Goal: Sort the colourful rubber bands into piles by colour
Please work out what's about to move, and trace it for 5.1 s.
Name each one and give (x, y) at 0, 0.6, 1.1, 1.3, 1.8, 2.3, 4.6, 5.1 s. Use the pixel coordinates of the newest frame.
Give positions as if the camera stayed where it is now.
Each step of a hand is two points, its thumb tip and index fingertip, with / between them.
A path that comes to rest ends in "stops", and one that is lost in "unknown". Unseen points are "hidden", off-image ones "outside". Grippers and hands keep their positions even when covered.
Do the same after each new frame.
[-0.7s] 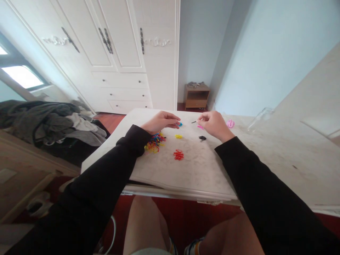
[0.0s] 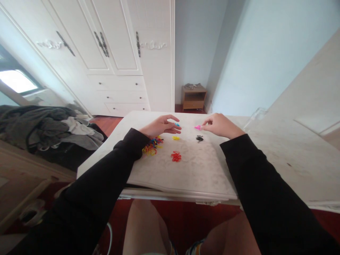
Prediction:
pink rubber band: hidden hidden (181, 126) (181, 126) (185, 114) (201, 119) hidden hidden
left hand: (178, 125)/(177, 123) (184, 131)/(184, 126) (182, 131)/(179, 128) (182, 130)/(180, 129) (173, 119)/(170, 120) (170, 115)/(168, 117) unknown
right hand: (202, 130)/(203, 132) (177, 130)/(179, 130) (181, 126)/(182, 128) (183, 127)/(183, 129) (200, 114)/(200, 116) (204, 120)/(203, 121) (202, 125)/(201, 127) (202, 125)/(201, 127)

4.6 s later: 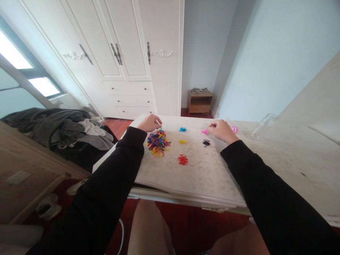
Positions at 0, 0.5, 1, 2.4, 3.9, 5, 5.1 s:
right hand: (209, 129)/(208, 131) (208, 129)/(208, 132) (208, 130)/(207, 132) (186, 134)/(186, 136) (188, 132)/(189, 135) stops

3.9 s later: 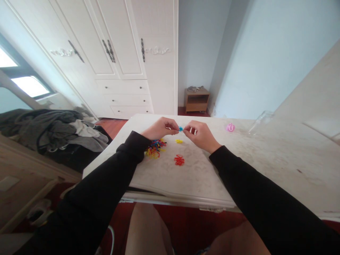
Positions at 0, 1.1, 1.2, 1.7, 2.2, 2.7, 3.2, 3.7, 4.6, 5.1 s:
left hand: (180, 134)/(177, 132) (179, 134)/(177, 132) (179, 134)/(177, 132) (178, 134)/(176, 133) (177, 133)/(175, 132) (177, 134)/(176, 133) (178, 134)/(176, 133) (177, 134)/(176, 133) (176, 128)/(175, 129) (175, 128)/(175, 129)
right hand: (184, 131)/(186, 134) (184, 131)/(185, 134) (184, 132)/(185, 135) (183, 133)/(184, 135) (183, 132)/(184, 136) (183, 133)/(184, 136) (183, 133)/(184, 136) (183, 133)/(184, 137) (189, 124)/(189, 125) (188, 128)/(187, 130)

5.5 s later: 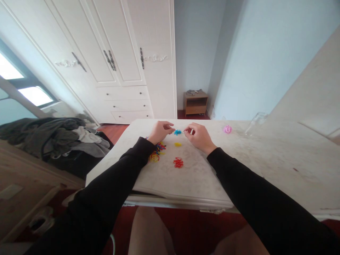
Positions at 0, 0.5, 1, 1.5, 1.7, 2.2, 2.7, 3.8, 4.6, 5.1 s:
light blue rubber band: hidden hidden hidden hidden hidden hidden hidden (159, 133) (158, 132) (167, 135)
left hand: (176, 130)/(174, 126) (183, 132)/(180, 128) (182, 133)/(180, 132) (182, 134)/(179, 132) (183, 132)/(179, 132) (178, 129)/(176, 130) (179, 131)/(177, 132) (156, 131)/(159, 133) stops
right hand: (186, 132)/(185, 134) (181, 134)/(181, 135) (186, 131)/(185, 132) (186, 131)/(184, 133) (185, 132)/(184, 133) (189, 128)/(188, 130) (184, 133)/(184, 135) (183, 139)/(181, 140) stops

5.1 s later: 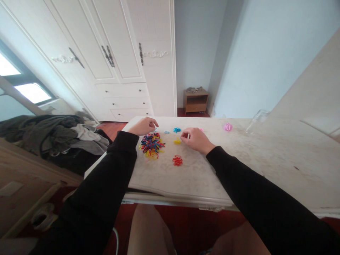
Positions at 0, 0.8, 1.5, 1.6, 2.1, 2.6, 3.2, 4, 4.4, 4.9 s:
light blue rubber band: (167, 132) (167, 132) (167, 132) (167, 132) (167, 132) (158, 130) hidden hidden hidden hidden
red rubber band: hidden hidden hidden hidden hidden hidden hidden hidden (158, 133) (165, 135)
left hand: (154, 130)/(157, 129) (158, 130)/(160, 128) (157, 128)/(161, 126) (158, 129)/(162, 125) (164, 133)/(168, 134) (154, 129)/(157, 130) (157, 133)/(160, 133) (157, 134)/(160, 134) (156, 132)/(158, 133) (165, 134)/(163, 132)

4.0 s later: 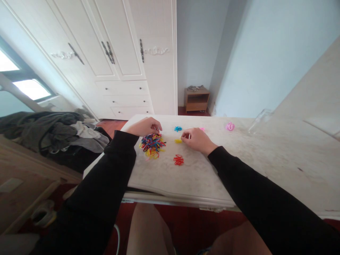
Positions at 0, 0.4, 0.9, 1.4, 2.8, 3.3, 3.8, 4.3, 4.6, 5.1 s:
red rubber band: hidden (159, 132) (166, 133) (176, 134) (177, 131) (179, 127) (178, 155) hidden hidden hidden
black rubber band: hidden hidden hidden hidden hidden hidden (176, 134) (179, 134) (180, 130) (181, 128)
left hand: (157, 133)/(160, 132) (157, 131)/(159, 131) (165, 133)/(164, 131) (178, 136)/(175, 133) (177, 133)/(174, 132) (174, 130)/(173, 130) (181, 133)/(176, 131) (182, 134)/(179, 131) (183, 132)/(178, 131) (183, 135)/(178, 132)
right hand: (184, 139)/(182, 141) (184, 139)/(182, 141) (183, 138)/(181, 141) (178, 137)/(178, 138) (181, 131)/(181, 134) (187, 126)/(187, 130) (179, 156)/(179, 157) (177, 139)/(179, 139) (181, 132)/(182, 135) (185, 126)/(187, 129)

